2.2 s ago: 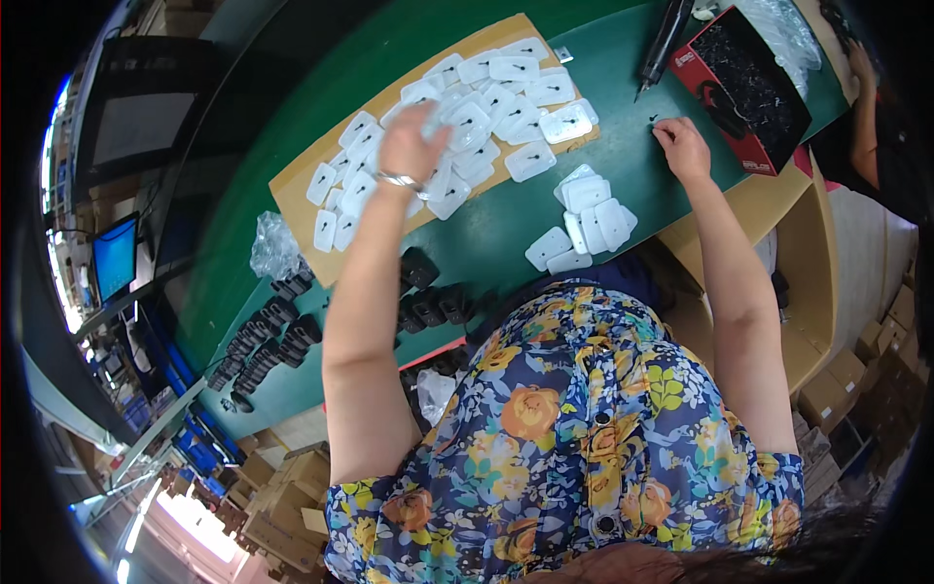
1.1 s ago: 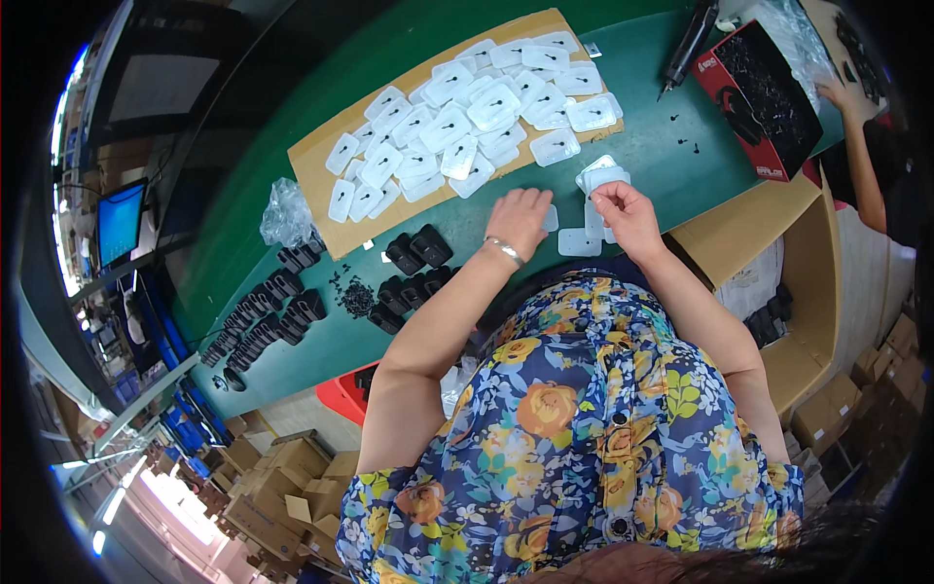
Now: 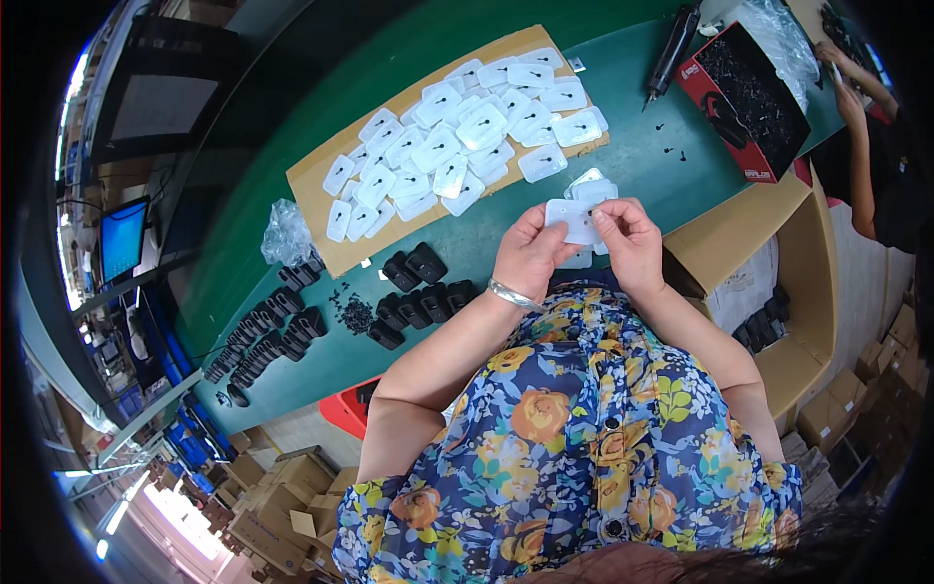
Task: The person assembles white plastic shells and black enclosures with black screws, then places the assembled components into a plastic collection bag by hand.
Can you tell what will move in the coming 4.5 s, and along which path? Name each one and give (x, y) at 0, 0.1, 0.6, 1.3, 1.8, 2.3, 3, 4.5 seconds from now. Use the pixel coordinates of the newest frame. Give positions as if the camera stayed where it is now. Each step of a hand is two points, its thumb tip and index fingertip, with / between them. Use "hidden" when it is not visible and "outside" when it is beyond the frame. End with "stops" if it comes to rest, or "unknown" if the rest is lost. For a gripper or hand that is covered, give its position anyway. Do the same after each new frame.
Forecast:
white plastic shell: (574, 220) (574, 216) (574, 217) (570, 217) (571, 217) (560, 218) (461, 94) (444, 102)
white plastic shell: (594, 193) (594, 193) (594, 193) (594, 193) (594, 193) (594, 193) (594, 193) (634, 170)
small black screw: (591, 213) (593, 214) (587, 217) (581, 220) (580, 223) (573, 224) (468, 92) (448, 100)
small black screw: (660, 126) (660, 126) (660, 126) (660, 126) (660, 126) (660, 126) (660, 126) (657, 181)
left hand: (570, 223)/(578, 208) (569, 220)/(576, 204) (581, 233)/(579, 203) (577, 232)/(573, 208) (576, 228)/(574, 208) (563, 227)/(560, 207) (454, 101)/(447, 86) (613, 184)/(620, 163)
right hand: (606, 217)/(604, 216) (608, 217)/(607, 216) (601, 219)/(604, 218) (596, 222)/(606, 224) (595, 228)/(604, 229) (584, 226)/(585, 214) (558, 125)/(558, 122) (669, 185)/(664, 180)

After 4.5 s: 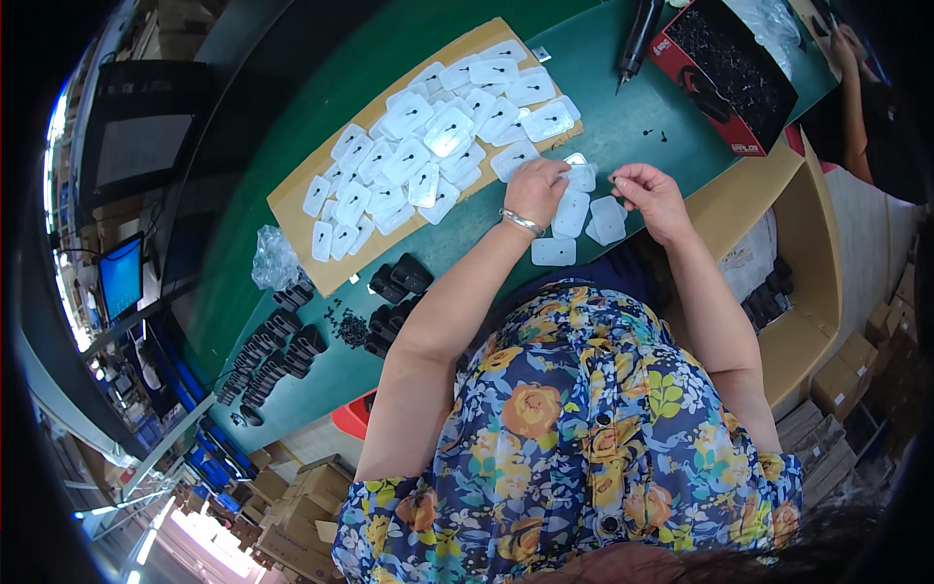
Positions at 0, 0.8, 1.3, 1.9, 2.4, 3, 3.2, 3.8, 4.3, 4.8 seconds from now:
white plastic shell: (576, 177) (555, 254) (543, 246) (543, 249) (531, 249) (488, 174) (521, 114) (511, 108) stops
white plastic shell: (553, 251) (553, 251) (553, 251) (553, 251) (553, 251) (553, 251) (553, 251) (536, 255) (514, 229) (513, 229)
small black screw: (613, 180) (560, 256) (554, 257) (549, 253) (538, 256) (498, 172) (530, 110) (515, 107) stops
small black screw: (647, 131) (647, 131) (647, 131) (647, 131) (647, 131) (647, 131) (647, 131) (647, 131) (634, 132) (564, 202)
left hand: (572, 187)/(576, 165) (564, 249)/(576, 228) (559, 251)/(561, 231) (552, 252)/(556, 228) (545, 253)/(546, 233) (497, 178)/(491, 164) (495, 182)/(480, 166) (533, 270)/(532, 252) (525, 250)/(512, 218) (526, 248)/(521, 222)
right hand: (628, 182)/(622, 177) (596, 266)/(585, 263) (589, 256)/(588, 248) (580, 258)/(582, 252) (573, 262)/(569, 257) (523, 162)/(514, 153) (554, 104)/(550, 95) (661, 146)/(661, 140) (649, 135)/(654, 131) (603, 197)/(597, 192)

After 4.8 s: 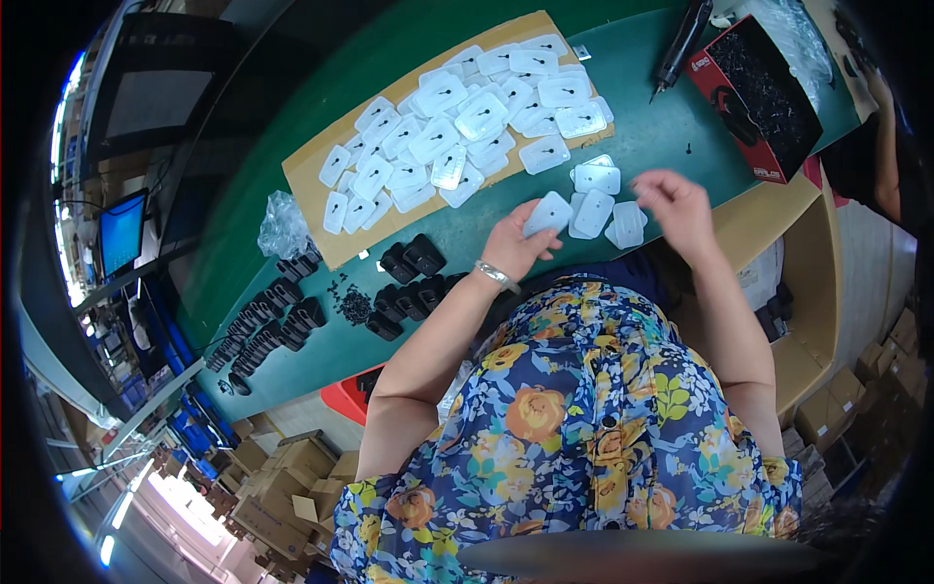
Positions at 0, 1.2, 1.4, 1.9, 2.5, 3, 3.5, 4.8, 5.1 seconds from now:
white plastic shell: (547, 215) (586, 234) (584, 236) (579, 228) (527, 214) (446, 96) (435, 103) stops
white plastic shell: (581, 216) (581, 216) (581, 216) (581, 216) (581, 216) (581, 216) (581, 216) (532, 220) (521, 224)
small black screw: (635, 185) (598, 235) (593, 236) (586, 234) (535, 215) (449, 95) (439, 103) stops
small black screw: (689, 147) (689, 147) (689, 147) (689, 147) (689, 147) (689, 147) (698, 149) (567, 215) (555, 221)
left hand: (564, 234)/(558, 208) (597, 259)/(597, 222) (596, 260)/(596, 223) (587, 242)/(589, 222) (528, 222)/(529, 204) (436, 106)/(426, 96) (504, 150)/(495, 134) (531, 226)/(532, 194) (525, 239)/(521, 199)
right hand: (649, 191)/(643, 185) (618, 242)/(624, 237) (616, 242)/(623, 241) (606, 243)/(617, 244) (558, 217)/(550, 194) (538, 185)/(534, 181) (703, 154)/(709, 151) (586, 218)/(586, 220) (575, 224)/(577, 227)

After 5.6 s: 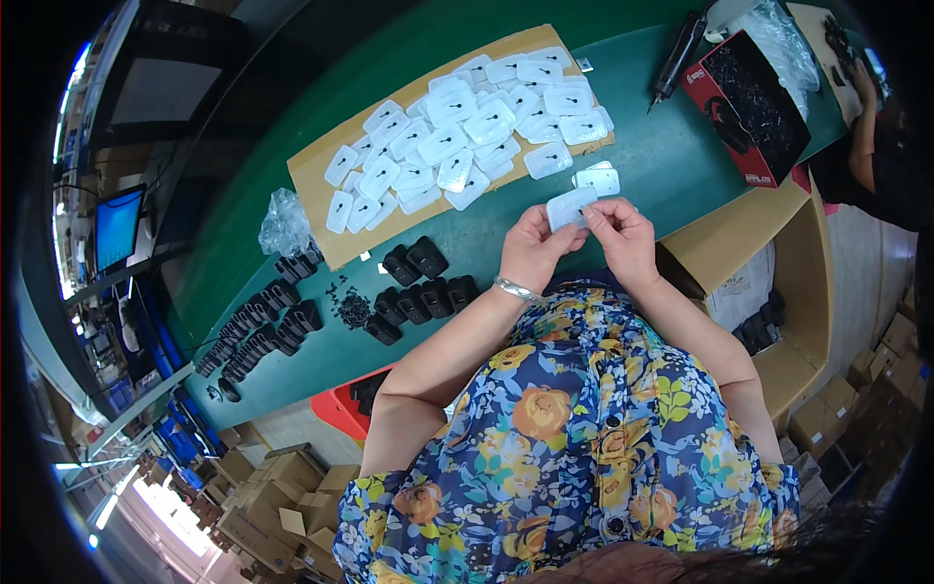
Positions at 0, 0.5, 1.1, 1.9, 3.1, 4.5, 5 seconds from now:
white plastic shell: (572, 209) (583, 217) (583, 219) (579, 220) (574, 162) (538, 97) (538, 97)
white plastic shell: (596, 225) (596, 225) (596, 225) (596, 225) (596, 225) (560, 235) (568, 219)
small black screw: (582, 210) (596, 214) (589, 221) (583, 226) (576, 159) hidden (543, 96)
left hand: (579, 227)/(574, 211) (597, 239)/(592, 209) (597, 243)/(591, 208) (581, 230)/(581, 211) (543, 198)/(535, 176) (573, 247)/(561, 220) (576, 235)/(571, 210)
right hand: (595, 215)/(595, 215) (612, 218)/(613, 216) (607, 222)/(614, 219) (608, 229)/(613, 220) (601, 157)/(594, 151) (679, 204)/(677, 200) (769, 161)/(769, 157)

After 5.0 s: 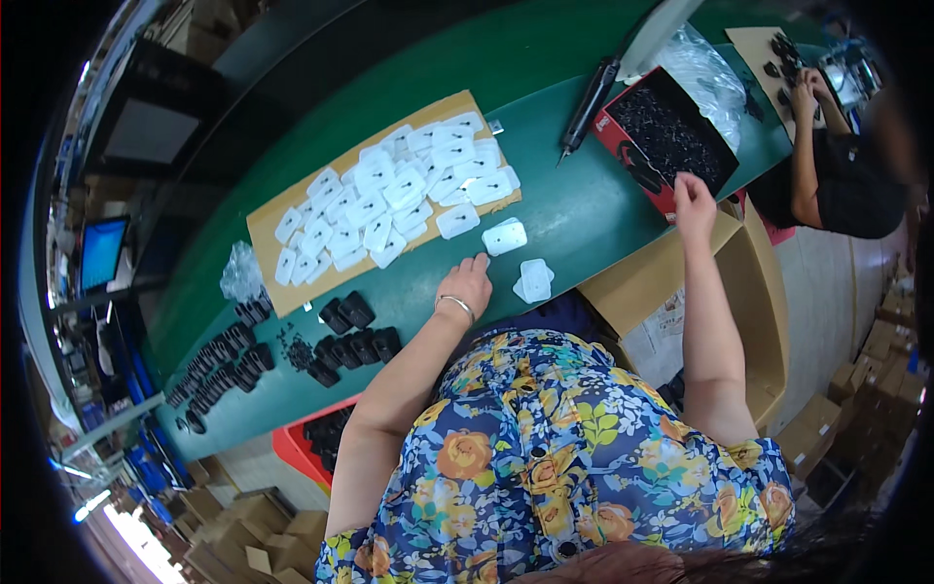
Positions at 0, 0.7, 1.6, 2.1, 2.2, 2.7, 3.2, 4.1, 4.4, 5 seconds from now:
white plastic shell: (482, 264) (489, 307) (500, 258) (506, 264) (506, 266) (503, 272) (491, 269) (404, 168) (402, 178) (402, 178)
white plastic shell: (505, 238) (505, 238) (505, 238) (505, 238) (505, 238) (505, 238) (505, 238) (505, 238) (521, 230) (520, 226)
small black screw: hidden hidden (515, 260) (530, 260) (527, 266) (515, 278) (507, 275) (428, 197) (406, 175) (406, 175)
left hand: (494, 281)/(487, 257) (483, 300)/(469, 273) (495, 264)/(487, 237) (504, 282)/(507, 244) (505, 285)/(510, 248) (502, 283)/(510, 256) (492, 275)/(491, 255) (451, 189)/(431, 154) (521, 246)/(520, 213) (519, 242)/(521, 214)
right hand: (681, 182)/(681, 178) (718, 165)/(720, 164) (513, 267)/(515, 261) (536, 261)/(537, 252) (536, 262)/(538, 253) (538, 274)/(532, 268) (511, 271)/(511, 245) (681, 147)/(683, 138) (681, 143)/(682, 137) (593, 201)/(598, 187)

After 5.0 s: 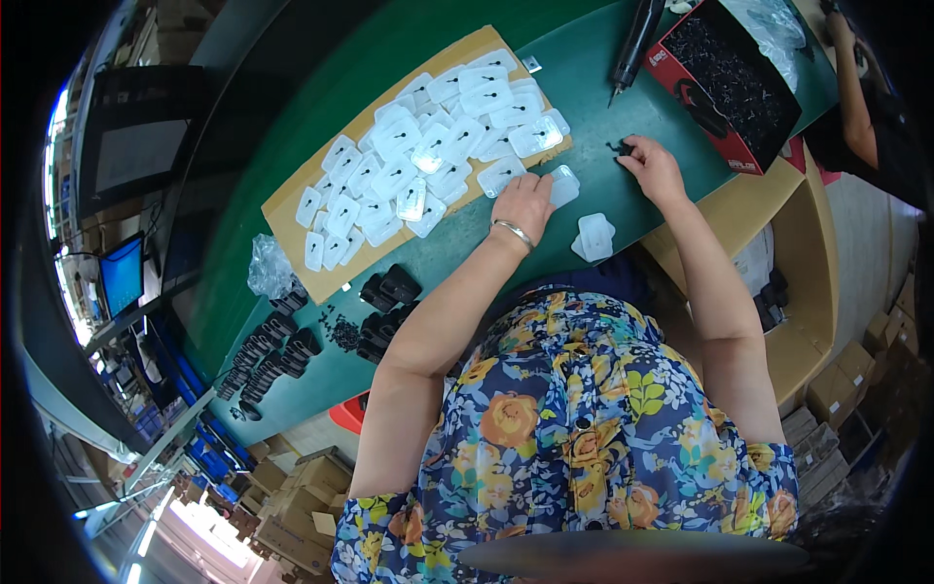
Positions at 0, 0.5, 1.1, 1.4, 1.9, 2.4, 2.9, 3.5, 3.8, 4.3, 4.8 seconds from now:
white plastic shell: (559, 188) (540, 230) (553, 230) (559, 228) (553, 251) (559, 255) (565, 266) (561, 258) (559, 253) (534, 238) (510, 231)
small black screw: hidden (622, 155) (612, 170) (567, 221) (559, 237) (566, 253) (557, 269) (553, 266) (548, 262) (520, 248) (494, 238)
left hand: (556, 209)/(556, 180) (547, 237)/(537, 230) (542, 243)/(539, 222) (541, 225)/(537, 202) (552, 255)/(543, 212) (557, 289)/(557, 247) (552, 292)/(569, 256) (557, 276)/(566, 248) (543, 270)/(550, 248) (517, 253)/(522, 235) (497, 258)/(478, 226)
right hand: (632, 161)/(636, 146) (636, 161)/(636, 152) (625, 175)/(628, 173) (582, 221)/(583, 219) (572, 236)/(568, 235) (580, 258)/(581, 255) (579, 269)/(581, 262) (584, 271)/(580, 263) (570, 264)/(572, 246) (538, 250)/(535, 244) (508, 232)/(506, 232)

